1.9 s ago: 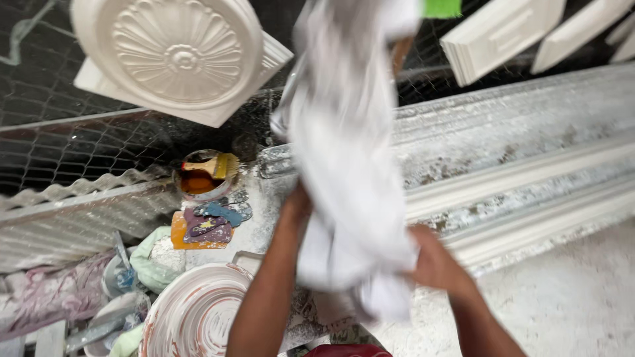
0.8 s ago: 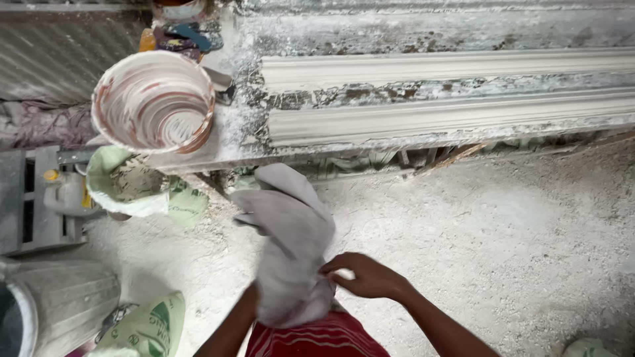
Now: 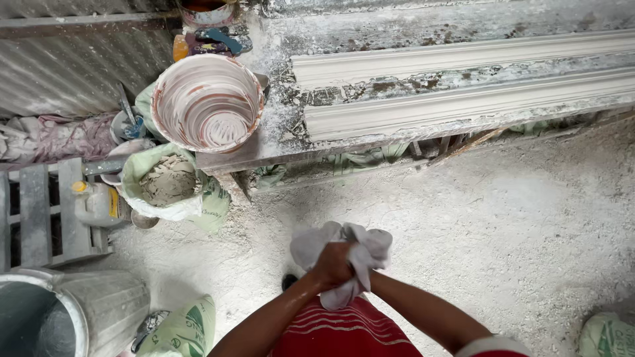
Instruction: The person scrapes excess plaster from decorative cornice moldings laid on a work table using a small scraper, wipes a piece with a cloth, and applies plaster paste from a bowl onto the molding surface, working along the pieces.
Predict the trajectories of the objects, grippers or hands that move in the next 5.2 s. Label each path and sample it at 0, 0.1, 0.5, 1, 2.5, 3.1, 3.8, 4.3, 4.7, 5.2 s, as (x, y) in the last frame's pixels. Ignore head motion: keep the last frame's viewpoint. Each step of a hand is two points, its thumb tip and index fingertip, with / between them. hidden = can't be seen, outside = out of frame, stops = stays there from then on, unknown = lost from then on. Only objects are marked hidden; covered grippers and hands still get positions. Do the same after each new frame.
pale grey cloth: (347, 258) (349, 257) (373, 220) (335, 211) (370, 203) (394, 143) hidden hidden hidden hidden
left hand: (359, 263)/(361, 257) (349, 255)/(351, 251) (397, 256)/(406, 248) (374, 178)/(393, 166) (379, 217)/(380, 195) (397, 177)/(392, 153) unknown
right hand: (314, 270)/(310, 263) (325, 281)/(320, 274) (353, 256)/(345, 239) (325, 214)/(329, 195) (336, 205)/(347, 175) (400, 173)/(386, 151) (409, 42)/(400, 35) (388, 53)/(380, 55) (381, 57)/(372, 59) (359, 117)/(351, 120)

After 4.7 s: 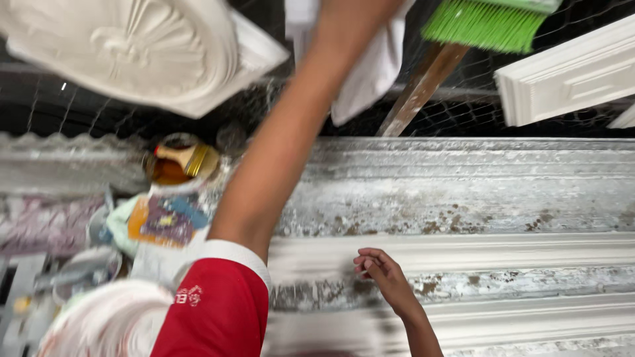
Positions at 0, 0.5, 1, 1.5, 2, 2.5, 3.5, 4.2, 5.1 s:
plaster-coated red bucket: (107, 325) (107, 325) (124, 335) (157, 325) (105, 308) (104, 278) (153, 219) (134, 216) (134, 216)
small rectangular scoop: (201, 293) (201, 293) (201, 293) (227, 272) (110, 280) (74, 287) (146, 222) stops
purple-handled metal scraper: (176, 218) (176, 218) (176, 218) (176, 218) (176, 218) (176, 218) (176, 218) (189, 216) (142, 317)
right hand: (368, 261)/(359, 253) (334, 318)/(327, 313) (252, 297)/(249, 290) (257, 270)/(247, 265) (175, 299)/(179, 291) (110, 302)/(113, 298) (242, 305)/(240, 292) (226, 285)/(229, 272) (164, 316)/(187, 330)

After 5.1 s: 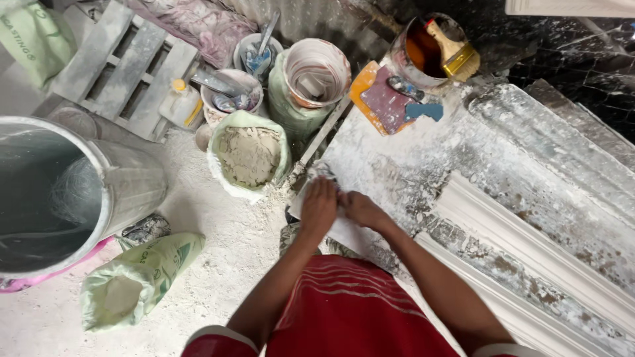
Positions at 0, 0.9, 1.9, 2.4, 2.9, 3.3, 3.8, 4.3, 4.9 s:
purple-handled metal scraper: (324, 178) (343, 177) (308, 159) (358, 180) (466, 268) (478, 275) (428, 227) (317, 174) (388, 181)
left hand: (335, 192)/(330, 177) (356, 194)/(349, 175) (308, 165)/(298, 170) (352, 198)/(349, 185) (433, 270)/(435, 247) (442, 279)/(444, 275) (414, 243)/(401, 231) (323, 177)/(314, 173) (374, 203)/(371, 188)
right hand: (337, 188)/(341, 209) (371, 202)/(365, 182) (371, 237)/(367, 234) (439, 252)/(434, 246) (461, 281)/(456, 258) (478, 286)/(467, 270) (428, 250)/(427, 229) (413, 270)/(405, 246) (442, 287)/(437, 273)

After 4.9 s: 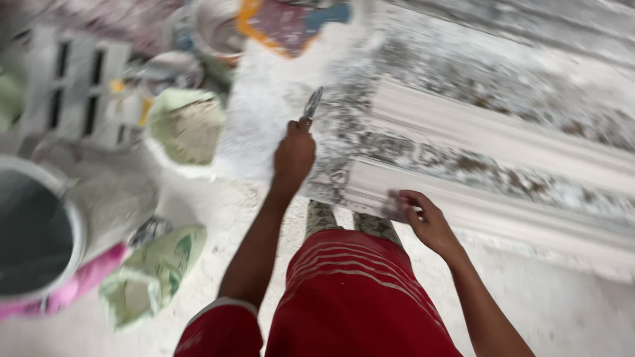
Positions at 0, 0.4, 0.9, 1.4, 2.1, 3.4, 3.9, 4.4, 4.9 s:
purple-handled metal scraper: (311, 109) (404, 170) (455, 184) (579, 220) outside outside outside outside outside
left hand: (311, 138)/(304, 123) (390, 172)/(397, 165) (438, 175)/(445, 173) (569, 215)/(565, 208) outside outside outside outside outside
right hand: (405, 206)/(402, 193) (445, 246)/(446, 236) (480, 278)/(478, 266) (559, 302)/(555, 290) (633, 316)/(626, 306) outside outside outside outside

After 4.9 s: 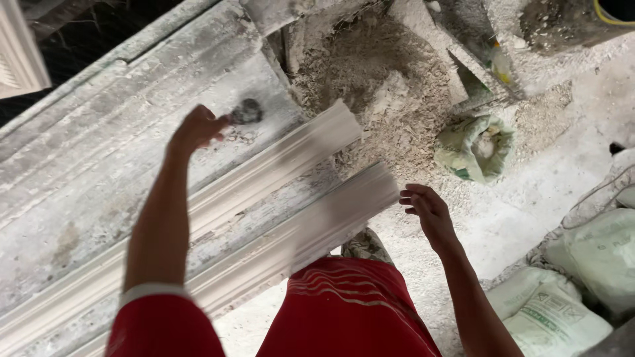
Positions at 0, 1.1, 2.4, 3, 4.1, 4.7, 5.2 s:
purple-handled metal scraper: (239, 114) (394, 202) (400, 182) (370, 135) (345, 111) (272, 97) (284, 80)
left hand: (245, 111)/(229, 119) (389, 238)/(394, 219) (315, 175)/(307, 173) (314, 170)/(303, 171) (346, 137)/(347, 145) (261, 116)/(262, 102) (280, 80)/(278, 91)
right hand: (413, 197)/(405, 188) (397, 220)/(386, 209) (409, 186)/(403, 177) (374, 140)/(370, 134) (346, 145)/(342, 113) (365, 168)/(364, 147) (385, 176)/(379, 161)

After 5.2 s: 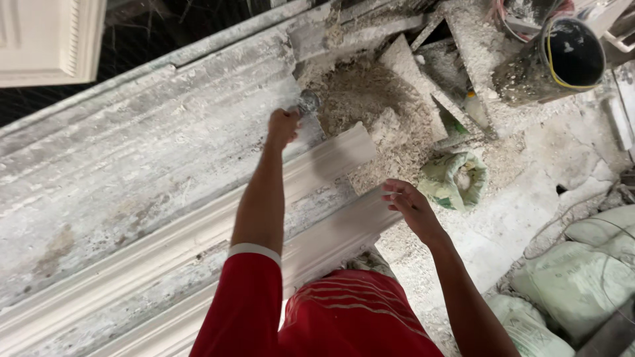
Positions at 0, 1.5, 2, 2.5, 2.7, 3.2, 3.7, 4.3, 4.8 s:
purple-handled metal scraper: (304, 105) outside outside outside outside outside outside outside outside
left hand: (301, 105)/(297, 115) outside outside outside outside outside outside outside outside
right hand: (396, 196)/(389, 183) outside outside outside outside outside outside outside outside

